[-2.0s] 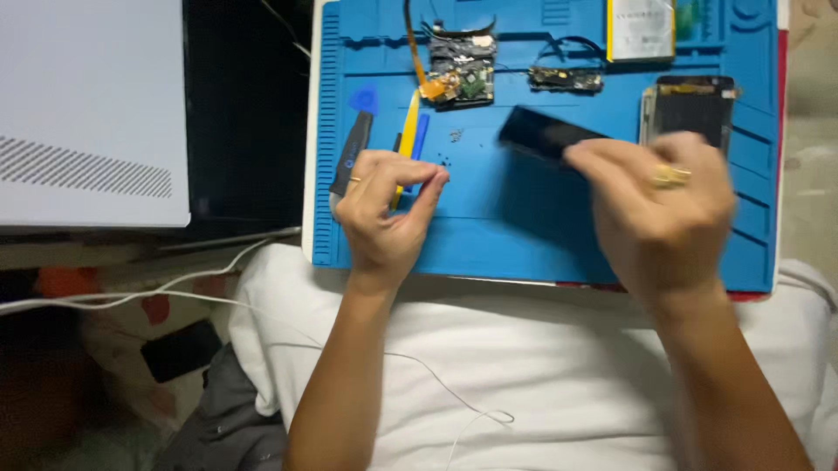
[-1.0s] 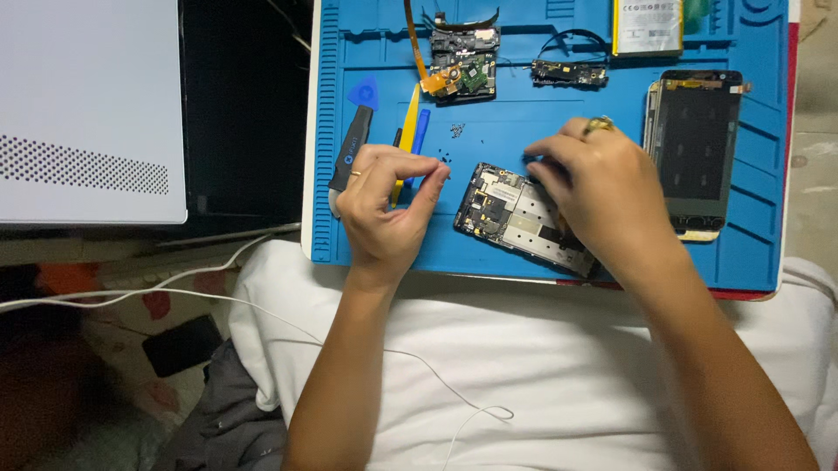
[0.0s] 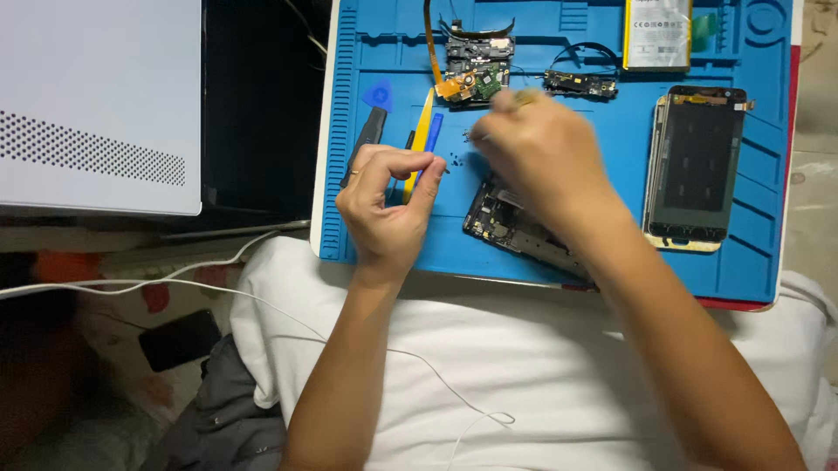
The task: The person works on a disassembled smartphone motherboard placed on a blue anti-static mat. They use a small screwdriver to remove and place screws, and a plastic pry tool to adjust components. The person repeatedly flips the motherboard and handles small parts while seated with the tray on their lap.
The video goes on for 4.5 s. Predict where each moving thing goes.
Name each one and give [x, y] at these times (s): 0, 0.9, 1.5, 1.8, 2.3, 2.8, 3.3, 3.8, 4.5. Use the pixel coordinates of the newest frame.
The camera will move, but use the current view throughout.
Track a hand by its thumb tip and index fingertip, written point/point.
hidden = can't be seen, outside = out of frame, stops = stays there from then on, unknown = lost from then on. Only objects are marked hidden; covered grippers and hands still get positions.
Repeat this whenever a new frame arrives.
smartphone frame with exposed motherboard: [534, 235] [534, 235] [536, 223] [556, 199] [561, 184] [560, 183] [556, 184] [559, 188] [570, 192]
left hand: [441, 158]/[433, 160] [449, 159]/[435, 158] [458, 168]/[449, 165] [481, 201]/[474, 196] [485, 198]/[489, 192] [485, 193]/[480, 191] [469, 190]/[465, 185] [477, 206]/[464, 212] [373, 164]/[356, 138]
right hand: [480, 132]/[485, 138] [485, 137]/[487, 143] [514, 272]/[535, 191] [536, 233]/[540, 178] [544, 218]/[545, 184] [543, 216]/[544, 182] [537, 221]/[544, 164] [538, 222]/[548, 171] [543, 223]/[542, 152]

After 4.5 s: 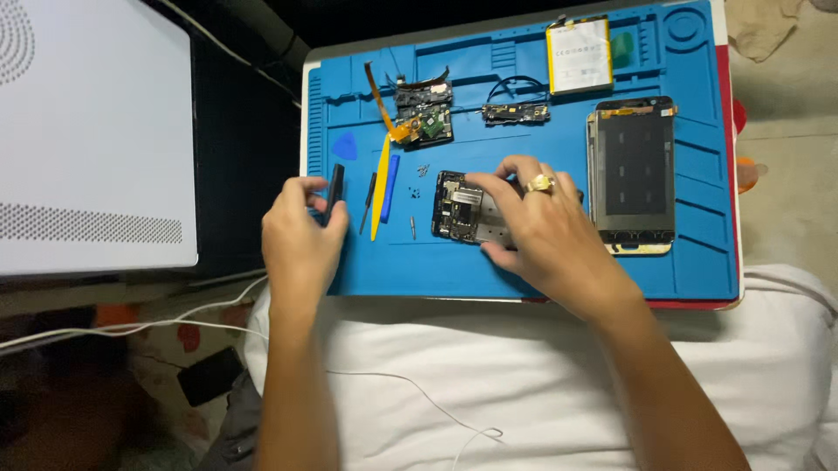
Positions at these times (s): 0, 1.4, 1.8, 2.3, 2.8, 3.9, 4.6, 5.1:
smartphone frame with exposed motherboard: [500, 211] [480, 256] [480, 255] [482, 253] [493, 243] [498, 233] [487, 253] [484, 257]
black iFixit pry tool with metal blade: [331, 201] [456, 238] [457, 231] [459, 228] [357, 232] [411, 174] [401, 285] [437, 278]
left hand: [338, 205]/[321, 185] [449, 258]/[461, 283] [458, 256]/[464, 272] [444, 250]/[456, 269] [377, 226]/[387, 224] [445, 170]/[443, 163] [418, 266]/[418, 248] [430, 268]/[440, 248]
right hand: [491, 240]/[472, 178] [491, 319]/[500, 213] [472, 312]/[499, 212] [472, 303]/[502, 207] [491, 289]/[503, 196] [512, 282]/[499, 190] [477, 299]/[507, 218] [472, 303]/[504, 218]

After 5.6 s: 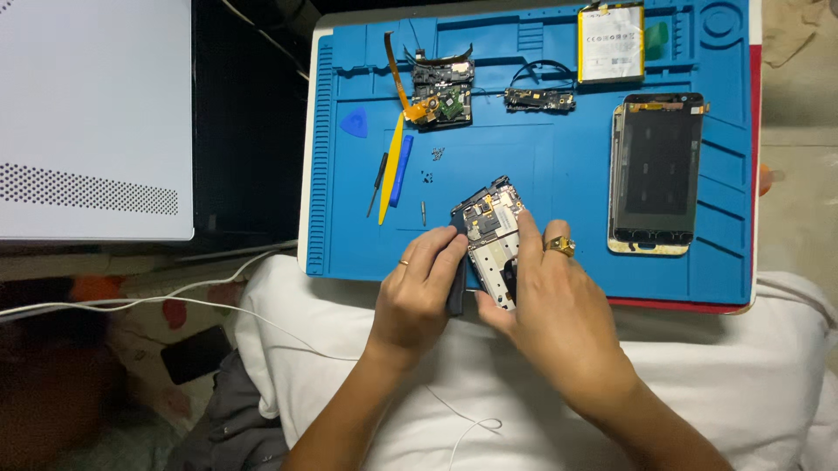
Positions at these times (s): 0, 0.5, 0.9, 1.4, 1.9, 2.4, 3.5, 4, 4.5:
smartphone frame with exposed motherboard: [503, 250] [504, 250] [507, 249] [516, 236] [509, 204] [508, 192] [507, 194] [483, 186] [480, 185]
black iFixit pry tool with metal blade: [457, 268] [463, 267] [461, 265] [403, 273] [380, 279] [375, 233] [374, 211] [367, 205] [365, 221]
left hand: [449, 259]/[460, 239] [455, 258]/[466, 235] [453, 259]/[464, 235] [418, 265]/[425, 247] [408, 267]/[401, 254] [403, 225]/[382, 222] [397, 210]/[381, 204] [393, 206]/[372, 197] [394, 212]/[377, 208]
right hand: [481, 299]/[526, 213] [480, 298]/[524, 213] [478, 295]/[528, 215] [527, 284]/[516, 203] [536, 241]/[507, 215] [556, 211]/[510, 193] [561, 201]/[515, 195] [571, 185]/[528, 189] [568, 181]/[531, 186]

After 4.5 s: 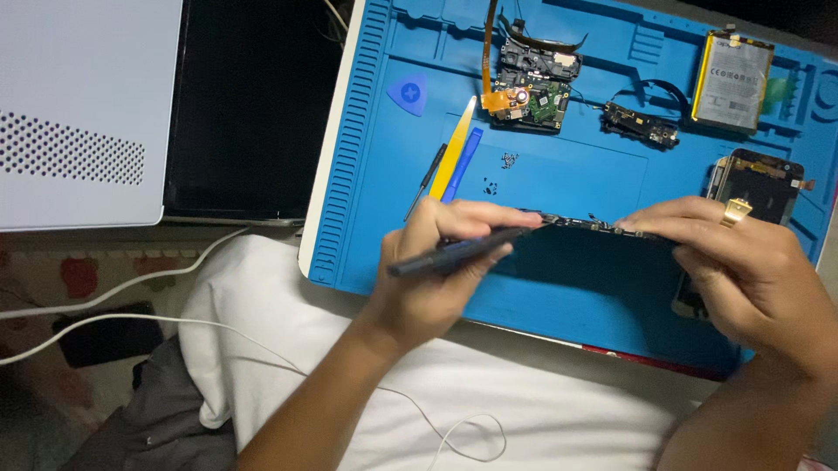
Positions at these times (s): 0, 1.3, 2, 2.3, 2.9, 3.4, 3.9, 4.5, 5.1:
smartphone frame with exposed motherboard: [602, 228] [603, 255] [596, 263] [603, 267] [601, 266] [595, 263] [607, 241] [610, 235] [614, 236]
black iFixit pry tool with metal blade: [458, 253] [474, 226] [521, 230] [511, 203] [526, 183] [436, 241] [409, 149] [404, 160] [404, 160]
left hand: [504, 250]/[481, 238] [487, 249]/[491, 236] [515, 295]/[510, 214] [515, 225]/[490, 211] [505, 207]/[505, 180] [463, 249]/[465, 241] [411, 161]/[404, 130] [444, 177]/[439, 159] [446, 172]/[430, 150]
right hand: [686, 239]/[627, 229] [643, 297]/[603, 268] [598, 308]/[587, 284] [601, 306]/[595, 291] [602, 308]/[597, 297] [595, 307]/[601, 247] [609, 281]/[595, 243] [607, 277]/[598, 234] [606, 278]/[600, 231]

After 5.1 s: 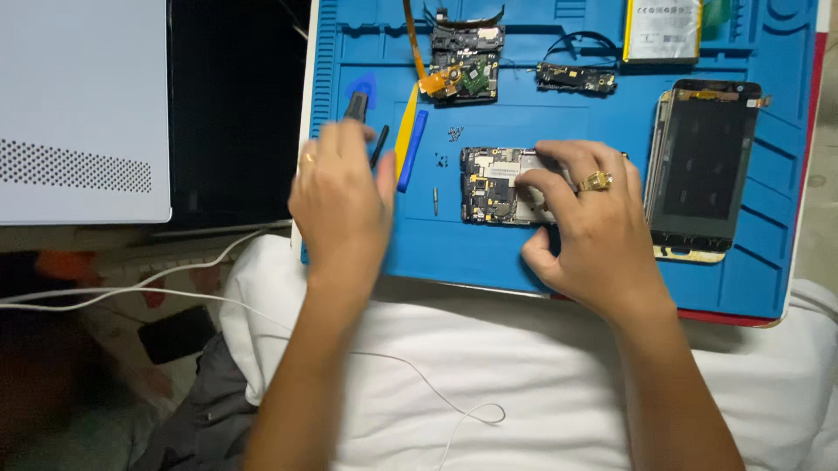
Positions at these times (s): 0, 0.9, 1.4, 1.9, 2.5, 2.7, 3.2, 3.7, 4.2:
small silver screwdriver bit: [436, 201] [458, 203] [465, 212] stops
left hand: [391, 157]/[369, 140] [455, 206]/[462, 194] [461, 216]/[462, 209] [461, 216]/[461, 219] [466, 228]/[469, 224] [463, 223]/[468, 218] [471, 216]/[464, 223] [469, 217]/[467, 217] [464, 218]/[465, 211]

